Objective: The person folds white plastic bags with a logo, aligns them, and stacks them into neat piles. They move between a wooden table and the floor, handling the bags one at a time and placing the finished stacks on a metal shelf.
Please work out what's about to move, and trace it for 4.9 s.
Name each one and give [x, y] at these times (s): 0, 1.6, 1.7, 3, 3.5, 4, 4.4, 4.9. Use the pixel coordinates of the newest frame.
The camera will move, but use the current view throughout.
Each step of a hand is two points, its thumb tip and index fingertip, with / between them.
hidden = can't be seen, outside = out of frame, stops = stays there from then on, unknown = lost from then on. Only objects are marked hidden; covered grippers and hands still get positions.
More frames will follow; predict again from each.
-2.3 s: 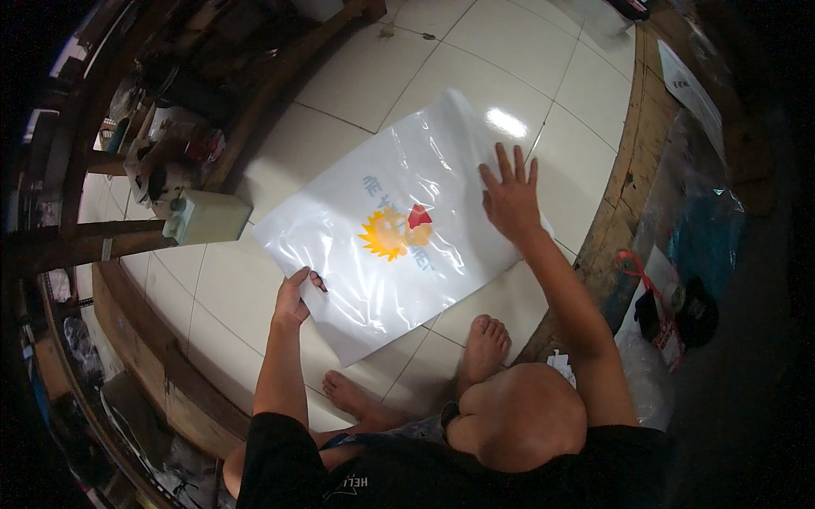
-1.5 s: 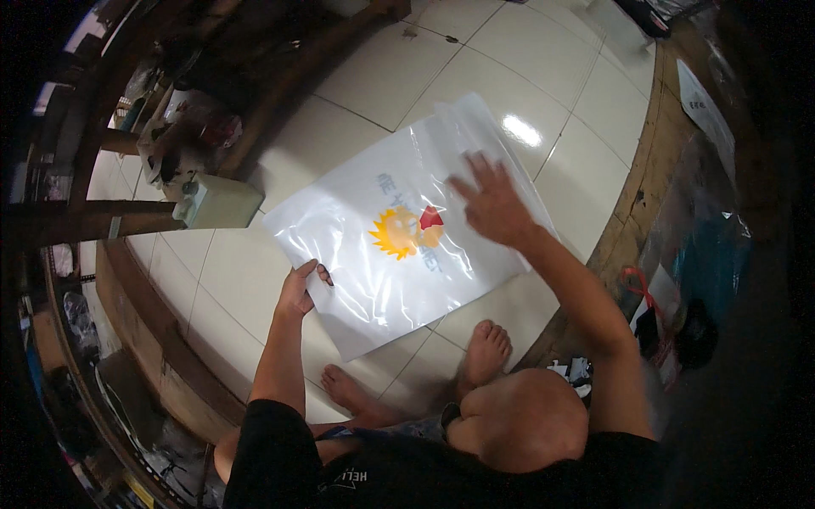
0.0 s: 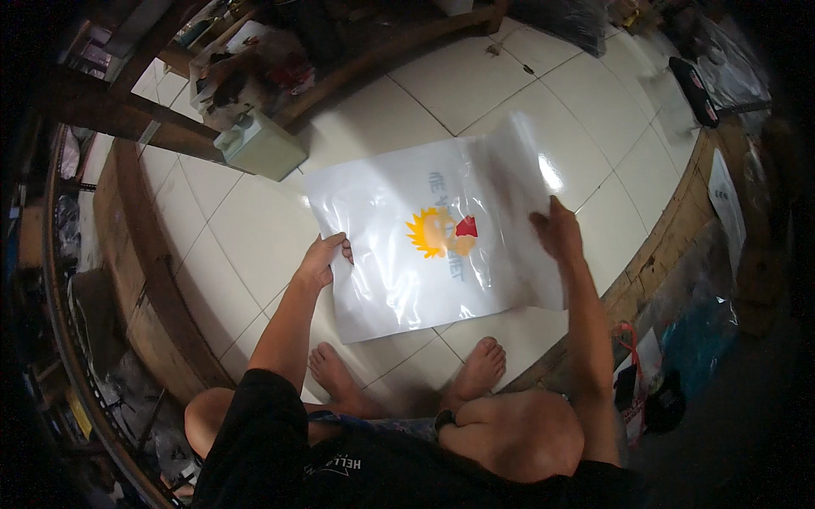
thick stack of white logo bags: [436, 234] [625, 183] [674, 194] hidden hidden hidden hidden hidden
left hand: [347, 236]/[344, 234] [647, 189]/[617, 157] [722, 204]/[679, 163] unknown
right hand: [533, 217]/[544, 203] [664, 236]/[668, 219] [695, 250]/[698, 231] unknown

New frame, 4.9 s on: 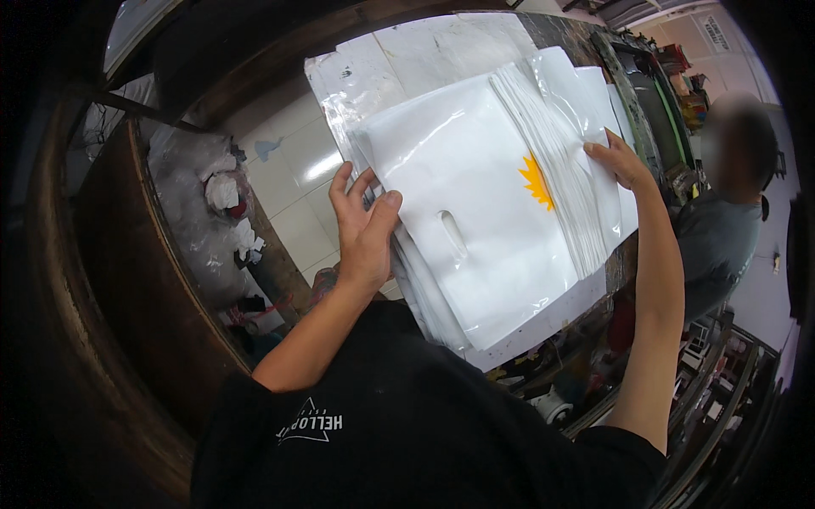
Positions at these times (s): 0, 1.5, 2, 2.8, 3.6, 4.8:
thick stack of white logo bags: [499, 204] [502, 198] [511, 187] [525, 178] [527, 180] [263, 119]
left hand: [389, 192]/[352, 164] [455, 292]/[449, 296] [453, 289]/[450, 288] [440, 290]/[436, 291] [537, 111]/[514, 90] [176, 18]/[158, 15]
right hand: [586, 147]/[590, 132] [558, 166]/[584, 115] [570, 178]/[580, 144] [613, 154]/[622, 137] [586, 261]/[575, 252] outside

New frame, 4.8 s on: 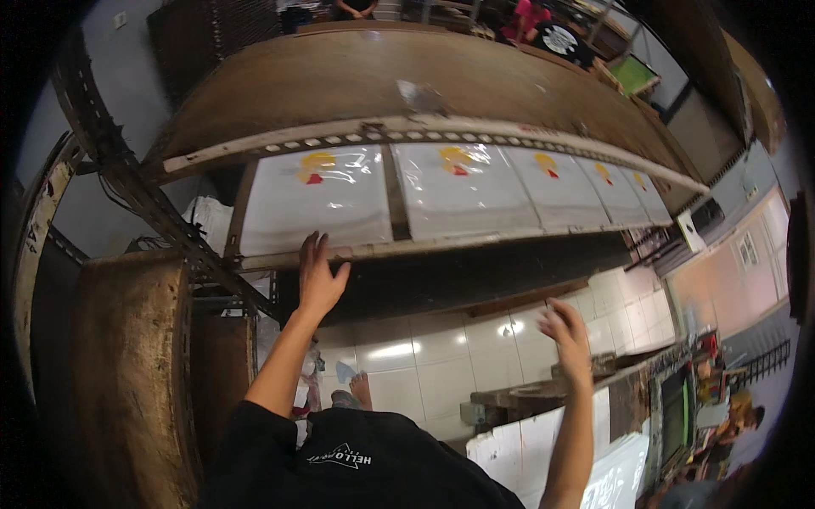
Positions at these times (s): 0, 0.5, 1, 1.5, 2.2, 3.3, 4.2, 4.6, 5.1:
small stack of white logo bags: [316, 197] [316, 197] [299, 211] [310, 202] [331, 264] [326, 284] [381, 310] [425, 334] [431, 347]
left hand: [347, 265]/[326, 236] [354, 271]/[337, 232] [350, 268]/[334, 229] [327, 262]/[309, 269] [349, 327]/[342, 327] [354, 357]/[344, 357] [366, 341]/[367, 333] [401, 344]/[406, 343] [448, 356]/[449, 356]
right hand: [554, 316]/[552, 302] [376, 203]/[386, 200] [366, 199]/[366, 204] [367, 202]/[367, 195] [343, 171]/[344, 149] [340, 195]/[330, 184] [383, 313]/[366, 314] [449, 330]/[424, 328] [442, 117]/[438, 108]

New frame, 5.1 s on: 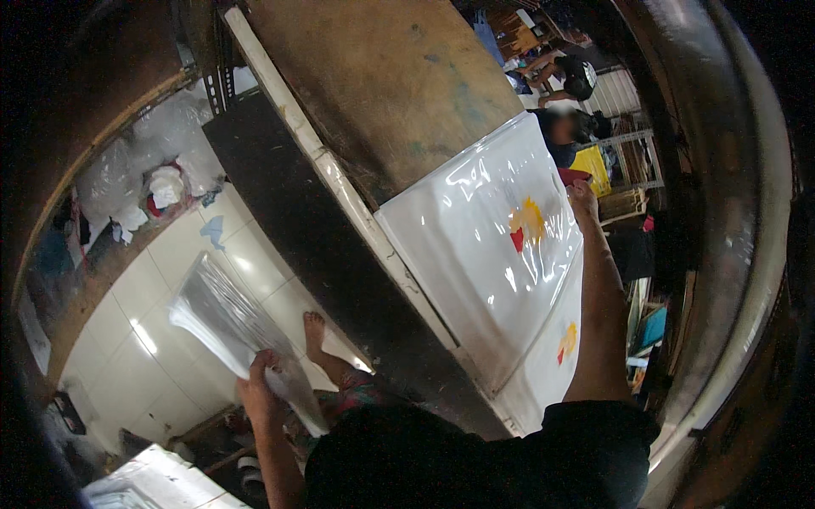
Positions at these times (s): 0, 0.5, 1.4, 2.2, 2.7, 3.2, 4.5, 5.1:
small stack of white logo bags: [242, 337] [283, 355] [277, 350] [278, 352] [285, 357] [291, 366] outside [330, 481]
small stack of white logo bags: [486, 248] [486, 248] [485, 251] [483, 249] [488, 245] [486, 242] [363, 371] [311, 418]
left hand: [264, 356]/[267, 354] [294, 378]/[298, 380] [290, 378]/[293, 380] [296, 381]/[297, 381] [300, 379]/[307, 381] [303, 382]/[305, 379] outside [327, 466]/[341, 455]
right hand: [565, 187]/[572, 179] [560, 185]/[558, 178] [555, 181]/[557, 168] [558, 184]/[564, 174] [568, 186]/[568, 179] [584, 200]/[585, 186] outside [367, 493]/[349, 477]

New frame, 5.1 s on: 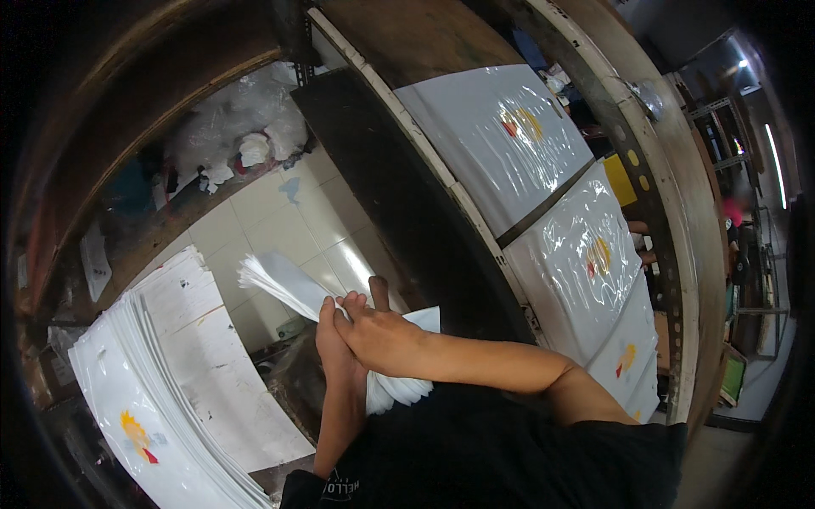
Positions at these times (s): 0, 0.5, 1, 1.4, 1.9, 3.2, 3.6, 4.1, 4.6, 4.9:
small stack of white logo bags: [325, 324] [329, 300] [325, 289] [338, 287] [319, 293] [325, 356] [360, 346] [359, 349] [374, 350] [387, 354]
small stack of white logo bags: [337, 318] [337, 292] [325, 282] [342, 280] [320, 284] [323, 344] [361, 333] [360, 343] [374, 346] [387, 350]
small stack of white logo bags: [499, 143] [499, 143] [499, 143] [494, 145] [455, 125] [353, 330] [367, 318] [358, 331] [363, 350] [375, 355]
left hand: [326, 297]/[344, 298] [346, 306]/[349, 306] [343, 297]/[344, 302] [343, 297]/[345, 301] [351, 291]/[353, 290] [361, 339]/[366, 333] [385, 334]/[391, 337] [381, 350]/[381, 346] [388, 368]/[388, 361] [397, 374]/[395, 368]
right hand: [357, 346]/[343, 317] [548, 119]/[548, 117] [571, 124]/[579, 131] [566, 123]/[570, 123] [487, 200]/[478, 136] [394, 388]/[372, 372] [410, 387]/[398, 344] [462, 335]/[453, 312] [624, 223]/[629, 210] [623, 221]/[618, 212]

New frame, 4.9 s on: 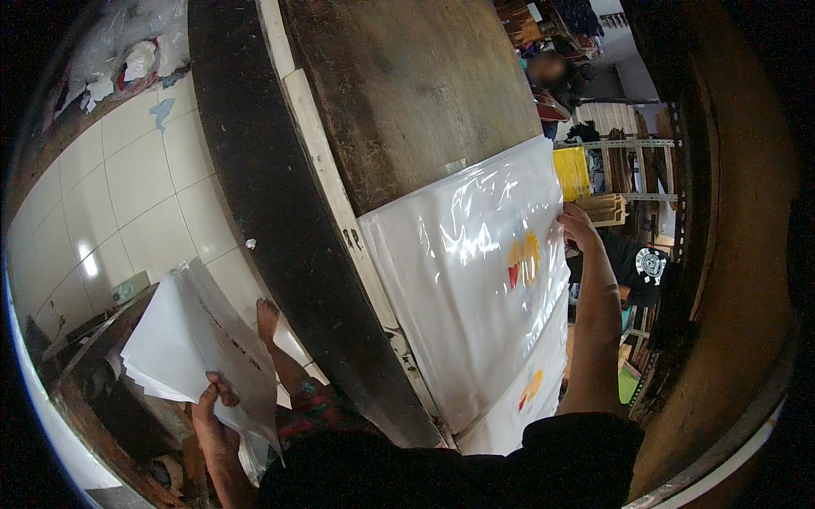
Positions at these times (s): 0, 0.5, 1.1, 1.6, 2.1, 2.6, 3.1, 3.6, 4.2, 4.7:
small stack of white logo bags: [201, 356] [211, 358] [212, 369] [214, 366] [216, 364] [216, 375] [212, 375] [204, 386] [201, 506] outside
small stack of white logo bags: [201, 350] [211, 352] [212, 362] [214, 359] [216, 357] [216, 368] [212, 367] [204, 379] [198, 499] outside
small stack of white logo bags: [206, 344] [213, 342] [211, 347] [214, 345] [215, 342] [214, 350] [212, 348] [205, 343] [178, 370] [147, 411]
small stack of white logo bags: [474, 280] [471, 278] [473, 275] [470, 279] [468, 279] [476, 277] [473, 274] [508, 362] [365, 452] [262, 470]
left hand: [213, 388]/[214, 377] [224, 392]/[226, 381] [223, 395]/[221, 386] [227, 393]/[226, 383] [228, 395]/[227, 385] [220, 399]/[219, 389] [217, 399]/[217, 390] [218, 402]/[217, 391] outside/[225, 497] outside
right hand: [558, 219]/[552, 207] [554, 219]/[554, 205] [552, 218]/[559, 204] [550, 216]/[556, 204] [552, 212]/[558, 204] [561, 218]/[563, 204] [555, 214]/[564, 200] [553, 282]/[560, 253] outside unknown

